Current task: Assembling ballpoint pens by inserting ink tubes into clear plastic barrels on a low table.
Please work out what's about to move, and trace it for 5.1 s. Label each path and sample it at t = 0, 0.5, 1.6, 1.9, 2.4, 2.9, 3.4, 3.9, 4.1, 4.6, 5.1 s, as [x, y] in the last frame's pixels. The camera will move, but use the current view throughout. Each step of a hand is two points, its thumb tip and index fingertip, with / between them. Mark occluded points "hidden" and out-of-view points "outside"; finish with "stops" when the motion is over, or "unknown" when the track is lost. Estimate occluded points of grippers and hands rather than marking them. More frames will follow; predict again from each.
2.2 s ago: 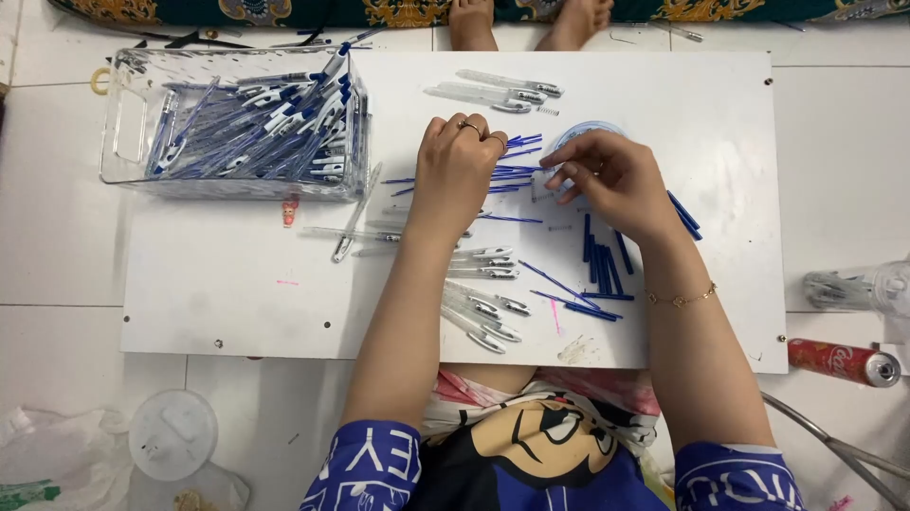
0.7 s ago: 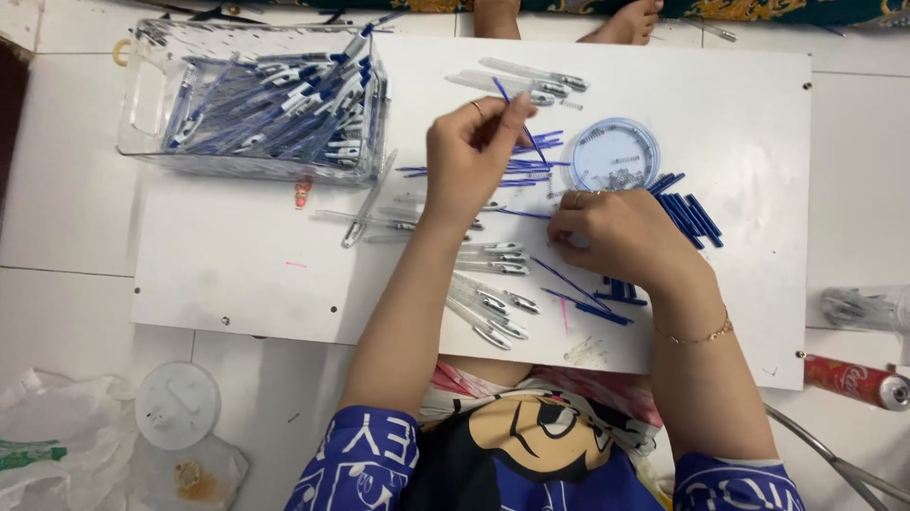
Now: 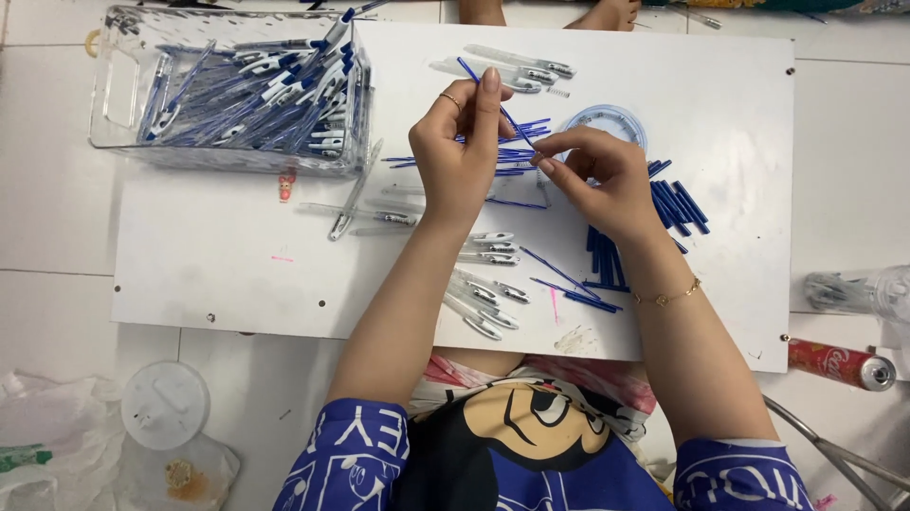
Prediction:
thin blue ink tube: [496, 104] [496, 104] [541, 126] [534, 113] [554, 99] [603, 92] [623, 81] [627, 85] [614, 85] [595, 98] [583, 105]
small metal spring: [537, 153] [535, 148] hidden hidden hidden hidden [601, 134] [606, 128] hidden hidden hidden
left hand: [498, 84]/[512, 101] [501, 82]/[511, 101] [557, 126]/[552, 139] [549, 122]/[547, 128] [546, 117]/[544, 109] [514, 150]/[514, 152] [580, 205]/[566, 198] [568, 210]/[567, 197] [564, 213]/[565, 198] [549, 201]/[568, 178] [517, 122]/[516, 120]
right hand: [538, 168]/[538, 150] [537, 166]/[536, 147] [543, 156]/[548, 138] [546, 154]/[545, 138] [558, 144]/[561, 129] [589, 125]/[593, 112] [602, 111]/[609, 112] [614, 107]/[612, 99] [611, 111]/[607, 102] [624, 110]/[615, 108] [618, 110]/[605, 111]

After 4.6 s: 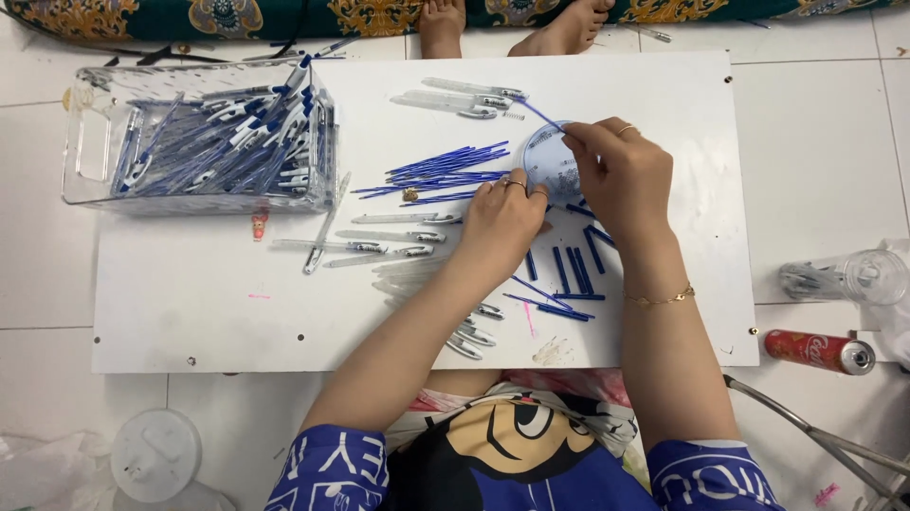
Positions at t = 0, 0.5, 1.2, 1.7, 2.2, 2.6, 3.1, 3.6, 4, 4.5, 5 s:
thin blue ink tube: [549, 121] [538, 128] [528, 139] [524, 142] [517, 140] [516, 142] [509, 167] [460, 84] [452, 82] [409, 68] [551, 141]
short dark blue pen plunger: hidden hidden [464, 140] [470, 139] [458, 133] [463, 136] [484, 170] [460, 132] [458, 138] [427, 113] [503, 158]
clear pen barrel with clip: hidden hidden hidden hidden hidden hidden hidden hidden hidden [517, 182] [654, 85]
left hand: [520, 219]/[535, 196] [479, 148]/[477, 146] [465, 150]/[479, 134] [469, 151]/[483, 136] [461, 138]/[471, 126] [465, 145]/[474, 131] [485, 173]/[497, 168] [472, 145]/[458, 133] [471, 135]/[451, 132] [446, 110]/[428, 115] [505, 160]/[502, 151]
right hand: [577, 130]/[568, 129] [570, 131]/[558, 133] [563, 136]/[556, 133] [560, 142]/[551, 137] [550, 149]/[543, 141] [549, 151]/[542, 141] [544, 149]/[533, 154] [508, 196]/[509, 184] [458, 274]/[462, 252] [515, 195]/[510, 191] [649, 100]/[654, 63]

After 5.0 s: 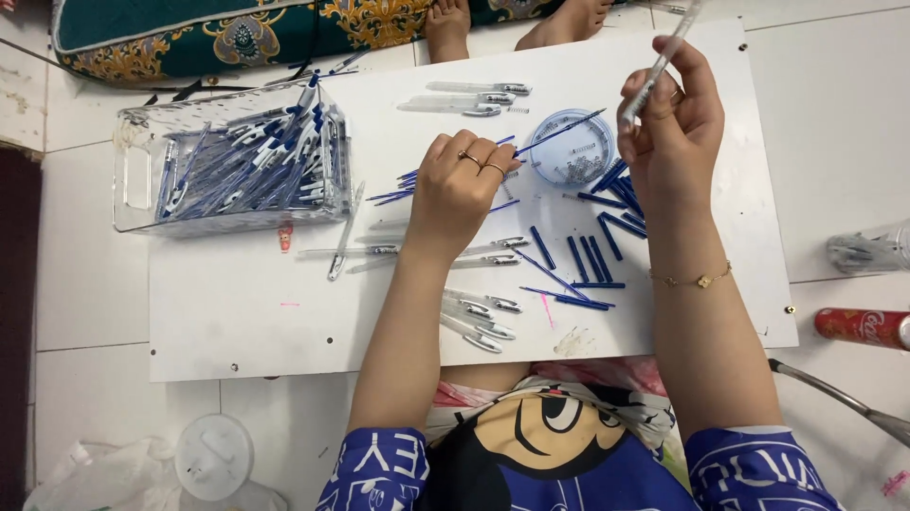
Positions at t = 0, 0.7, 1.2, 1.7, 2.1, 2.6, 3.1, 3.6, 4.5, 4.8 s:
thin blue ink tube: [559, 132] [554, 132] [580, 115] [579, 124] [555, 158] [574, 129] hidden hidden hidden hidden
clear pen barrel with clip: [663, 62] [683, 66] [594, 105] [587, 122] [556, 158] [574, 129] hidden hidden hidden hidden
left hand: [514, 156]/[510, 148] [509, 152]/[508, 144] [514, 151]/[512, 144] [519, 148]/[513, 121] [475, 178]/[502, 96] [534, 162]/[528, 141] [335, 140]/[358, 130] [363, 134]/[362, 108] [457, 174]/[460, 171] [449, 156]/[454, 151]
right hand: [657, 79]/[661, 39] [623, 96]/[629, 73] [549, 145]/[544, 121] [536, 154]/[534, 132] [511, 182]/[507, 156] [522, 159]/[523, 138] [581, 99]/[547, 120] [534, 136]/[532, 137] [517, 183]/[508, 179] [517, 177]/[511, 174]

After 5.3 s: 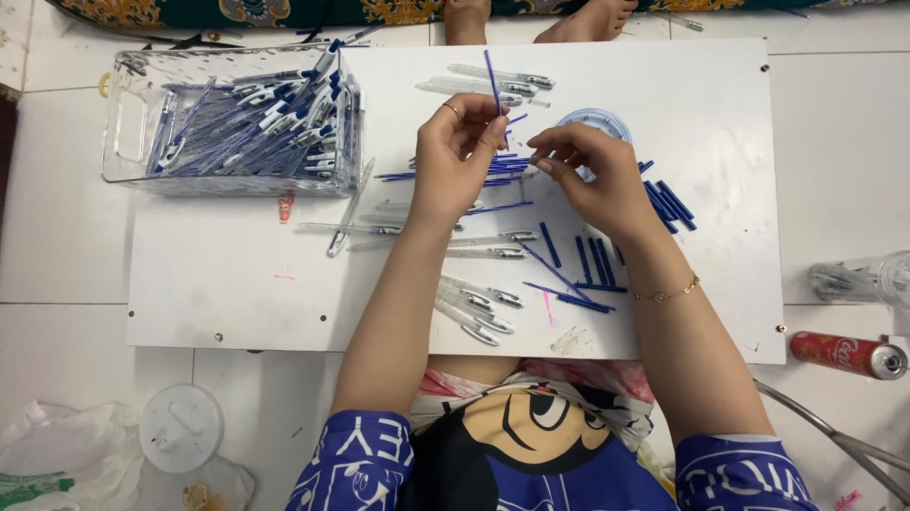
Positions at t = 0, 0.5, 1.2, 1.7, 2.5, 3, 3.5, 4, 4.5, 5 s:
thin blue ink tube: [496, 99] [505, 113] [507, 135] [505, 117] [538, 101] [568, 140] [569, 140] [574, 149] [572, 165] [570, 156]
short dark blue pen plunger: [550, 244] [550, 244] [550, 244] [550, 244] [557, 219] [654, 96] [627, 113] [615, 135] hidden hidden
left hand: [505, 124]/[502, 111] [522, 136]/[518, 119] [530, 159]/[531, 148] [521, 138]/[525, 137] [522, 144]/[517, 145] [531, 172]/[530, 166] [529, 173]/[528, 168] [531, 165]/[534, 160] [529, 174]/[534, 168] [524, 168]/[529, 162]
right hand: [539, 166]/[530, 147] [539, 164]/[533, 151] [538, 161]/[537, 146] [547, 148]/[544, 133] [565, 235]/[566, 222] [663, 81]/[643, 95] [657, 88]/[626, 109] [612, 108]/[632, 178] [604, 122]/[619, 176] [611, 131]/[621, 176]

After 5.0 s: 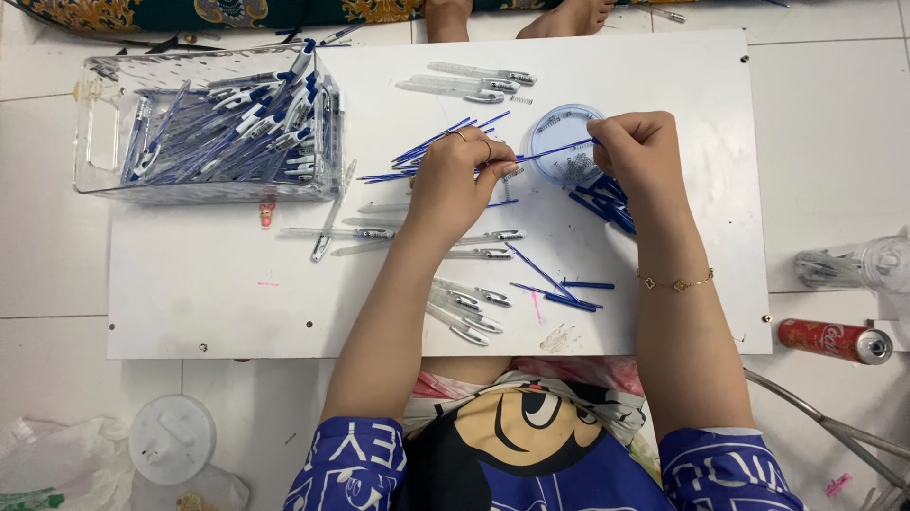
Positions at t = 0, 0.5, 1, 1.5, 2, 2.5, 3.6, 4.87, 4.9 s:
thin blue ink tube: [553, 150] [552, 151] [539, 170] [565, 125] [549, 144] [544, 150] [545, 151] hidden hidden
clear pen barrel with clip: hidden hidden hidden hidden [432, 211] [452, 154] [464, 153] [534, 176] [540, 179]
small metal spring: hidden hidden hidden [533, 115] [515, 141] [511, 149] [514, 149] hidden hidden
left hand: [508, 164]/[512, 157] [503, 167]/[510, 159] [505, 176]/[510, 167] [486, 134]/[483, 159] [435, 207]/[440, 206] [459, 152]/[458, 152] [442, 172]/[462, 140] [532, 177]/[535, 175] [534, 179]/[538, 178]
right hand: [593, 124]/[604, 169] [597, 130]/[599, 170] [585, 157]/[577, 181] [599, 128]/[628, 163] [593, 139]/[618, 170] [592, 150]/[602, 179] [601, 149]/[593, 170] [589, 125]/[577, 181] [589, 119]/[573, 194]

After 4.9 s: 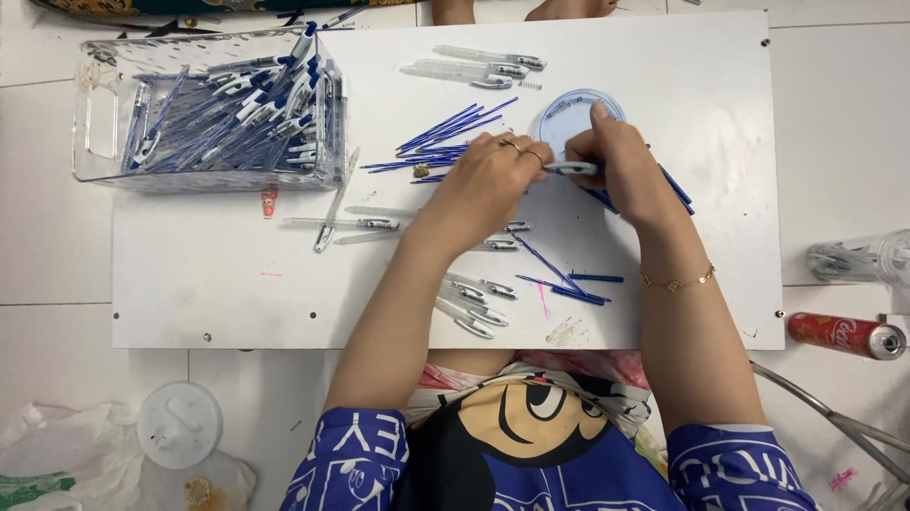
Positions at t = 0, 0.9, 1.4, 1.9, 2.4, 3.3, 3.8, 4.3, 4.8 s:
clear pen barrel with clip: [546, 168] [269, 87] hidden hidden hidden hidden hidden hidden hidden
thin blue ink tube: hidden hidden hidden [491, 108] [476, 97] [508, 125] [509, 126] [513, 131] [562, 106]
left hand: [540, 167]/[544, 166] [266, 114]/[263, 95] [352, 82]/[368, 76] [468, 149]/[485, 127] [492, 119]/[483, 114] [517, 135]/[508, 132] [521, 135]/[512, 132] [524, 139]/[518, 135] [539, 155]/[528, 139]
right hand: [599, 103]/[581, 183] [575, 128]/[583, 104] [565, 146]/[560, 124] [552, 150]/[545, 142] [540, 163]/[541, 150] [529, 170]/[535, 158] [530, 173]/[534, 160] [530, 171]/[536, 159] [553, 139]/[557, 126]

